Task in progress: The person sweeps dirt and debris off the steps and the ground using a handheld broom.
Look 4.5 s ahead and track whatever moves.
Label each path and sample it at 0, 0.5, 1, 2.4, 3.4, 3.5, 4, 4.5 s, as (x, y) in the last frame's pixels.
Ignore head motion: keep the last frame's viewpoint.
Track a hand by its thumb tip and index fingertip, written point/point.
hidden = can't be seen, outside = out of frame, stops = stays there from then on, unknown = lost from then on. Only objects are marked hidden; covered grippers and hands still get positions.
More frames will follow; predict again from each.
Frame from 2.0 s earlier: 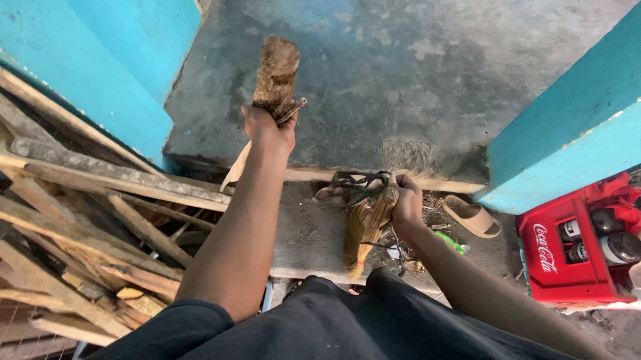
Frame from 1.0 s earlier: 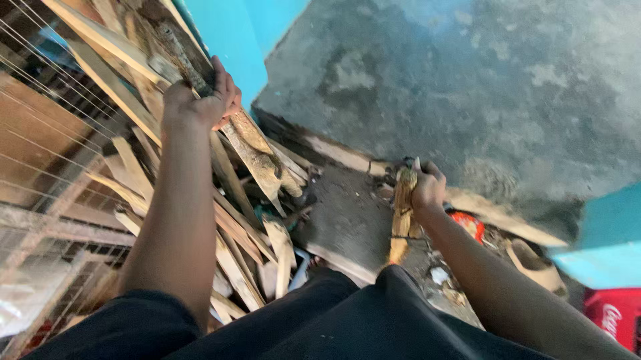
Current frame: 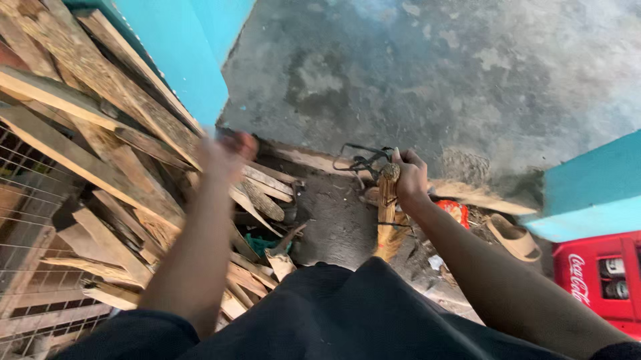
straw hand broom: (389, 210) (404, 202) (441, 206) (369, 220) (324, 180) (330, 188) (354, 209) (378, 195)
tangled black cord: (363, 162) (400, 155) (468, 200) hidden hidden hidden hidden hidden
worn dark sandal: (371, 196) (371, 196) (371, 196) (374, 138) (337, 137) (324, 133) (327, 123) (317, 91)
left hand: (203, 126)/(235, 128) (392, 197)/(406, 212) (427, 194)/(437, 197) (354, 261)/(350, 230) (290, 197)/(303, 188) (310, 195)/(322, 197) (337, 219)/(350, 220) (376, 211)/(373, 204)
right hand: (397, 149)/(393, 161) (435, 155)/(426, 165) (498, 185)/(485, 192) (373, 146)/(377, 143) (334, 136)/(337, 132) (321, 137)/(327, 134) (338, 132)/(336, 123) (452, 213)/(463, 177)

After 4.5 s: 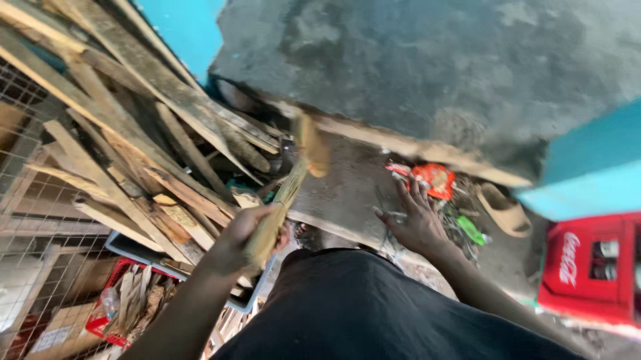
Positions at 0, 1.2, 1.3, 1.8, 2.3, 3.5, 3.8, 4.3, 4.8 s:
straw hand broom: (288, 190) (270, 123) (267, 122) (279, 139) (309, 169) (342, 158) (351, 119) (378, 180) (361, 72)
left hand: (278, 208)/(287, 199) (277, 142)/(274, 147) (281, 139)/(274, 142) (278, 172)/(278, 172) (287, 186)/(288, 191) (301, 190)/(310, 174) (335, 144)/(334, 138) (353, 194)/(355, 188) (308, 77)/(329, 74)
right hand: (378, 215)/(399, 176) (375, 184)/(411, 152) (368, 183)/(401, 149) (365, 180)/(399, 147) (372, 183)/(406, 140) (413, 192)/(467, 168) (414, 187)/(469, 168) (422, 171)/(484, 158) (411, 151)/(473, 146)

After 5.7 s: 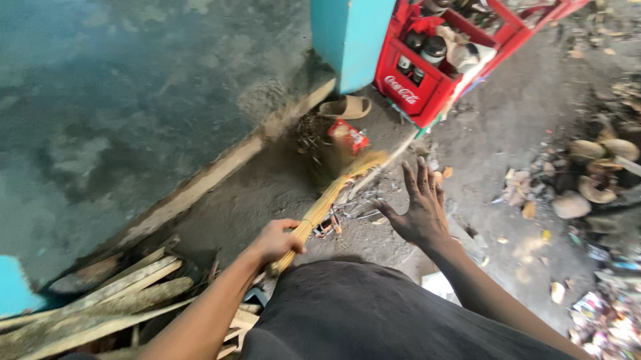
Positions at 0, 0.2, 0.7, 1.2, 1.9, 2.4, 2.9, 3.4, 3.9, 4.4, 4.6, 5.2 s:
straw hand broom: (324, 205) (309, 197) (287, 195) (340, 216) (226, 221) (307, 235) (214, 254) (299, 259) (260, 267) (300, 273) (337, 255) (229, 254)
left hand: (300, 250)/(299, 228) (275, 268)/(277, 230) (279, 235)/(278, 218) (319, 267)/(320, 241) (231, 270)/(221, 251) (282, 287)/(289, 260) (217, 336)/(206, 304) (286, 313)/(289, 295) (250, 357)/(239, 310) (296, 312)/(296, 312) (327, 289)/(326, 290) (218, 285)/(220, 287)
right hand: (376, 206)/(407, 161) (384, 206)/(413, 161) (399, 212)/(427, 168) (381, 207)/(404, 161) (347, 214)/(366, 166) (351, 218)/(373, 172) (331, 224)/(347, 175) (330, 228)/(344, 178) (332, 233)/(346, 179) (347, 236)/(357, 179) (354, 227)/(366, 171) (385, 209)/(410, 158)

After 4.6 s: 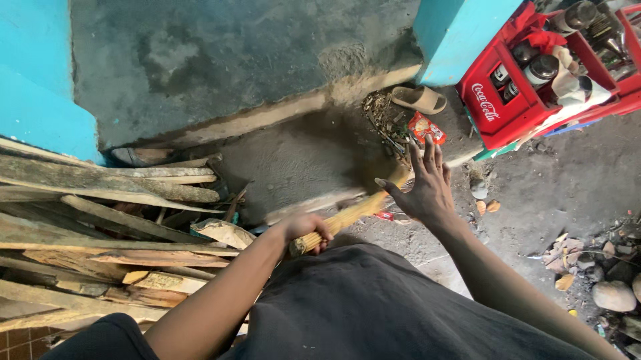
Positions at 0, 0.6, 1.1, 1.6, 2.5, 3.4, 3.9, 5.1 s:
straw hand broom: (353, 212) (262, 162) (351, 149) (383, 176) (363, 131) (360, 99) (359, 95) (374, 109)
beige slide slipper: (418, 99) (418, 99) (418, 99) (418, 99) (418, 99) (388, 99) (381, 97) (415, 119)
left hand: (330, 236)/(329, 237) (243, 181)/(244, 186) (345, 164)/(341, 162) (357, 175)/(361, 180) (371, 112)/(367, 107) (368, 104)/(355, 104) (369, 99)/(357, 98) (392, 117)/(382, 117)
right hand: (379, 185)/(414, 138) (416, 182)/(466, 143) (434, 200)/(491, 170) (441, 200)/(495, 168) (423, 136)/(451, 106) (396, 107)/(397, 107) (394, 94)/(396, 98) (425, 112)/(418, 109)

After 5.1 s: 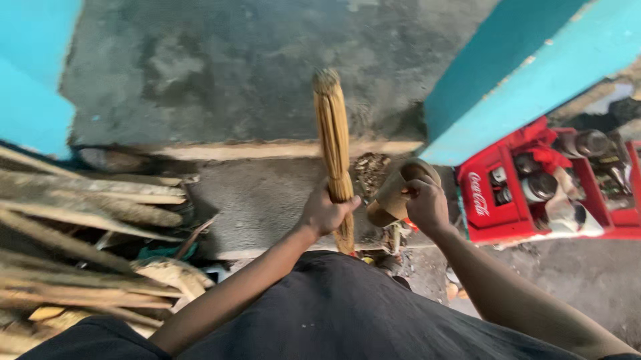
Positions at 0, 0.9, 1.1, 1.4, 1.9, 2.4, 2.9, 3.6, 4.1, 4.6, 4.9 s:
straw hand broom: (340, 180) (310, 194) (348, 199) (406, 223) (412, 235) (380, 181) (362, 143) (361, 135) (366, 146) (367, 140) (360, 145)
beige slide slipper: (401, 192) (274, 136) stops
left hand: (360, 199)/(348, 192) (322, 212)/(315, 198) (361, 219)/(356, 200) (422, 250)/(421, 226) (392, 205)/(419, 229) (372, 214)/(366, 182) (354, 160)/(348, 161) (349, 159)/(345, 160) (342, 171)/(347, 158) (350, 149)/(345, 153) (334, 157)/(330, 162)
right hand: (411, 194)/(403, 187) (331, 182)/(321, 171) (364, 240)/(357, 211) (372, 252)/(380, 235) (415, 258)/(418, 237) (425, 246)/(479, 208) (415, 219)/(477, 203) (422, 214)/(484, 212) (428, 215)/(486, 214) (431, 216)/(487, 215) (429, 211)/(484, 210)

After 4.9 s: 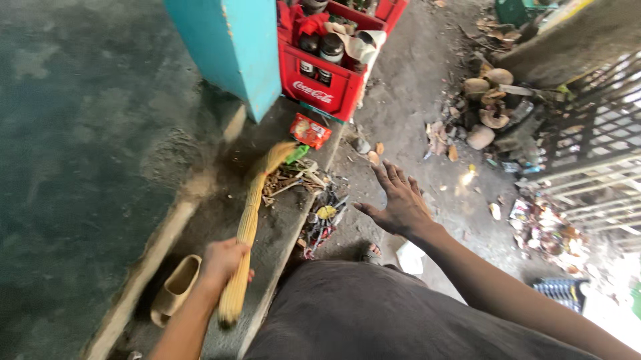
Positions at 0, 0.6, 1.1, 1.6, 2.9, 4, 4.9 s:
straw hand broom: (249, 215) (252, 195) (276, 183) (249, 159) (350, 204) (339, 216) (299, 201)
left hand: (247, 249)/(248, 253) (254, 214)/(254, 217) (267, 198)/(269, 204) (245, 180)/(244, 183) (345, 222)/(342, 227) (341, 231)/(335, 238) (299, 222)/(293, 229)
right hand: (356, 208)/(376, 164) (370, 213)/(388, 168) (374, 206)/(396, 157) (375, 207)/(396, 159) (447, 187)/(466, 149) (432, 195)/(451, 153) (428, 201)/(454, 160)

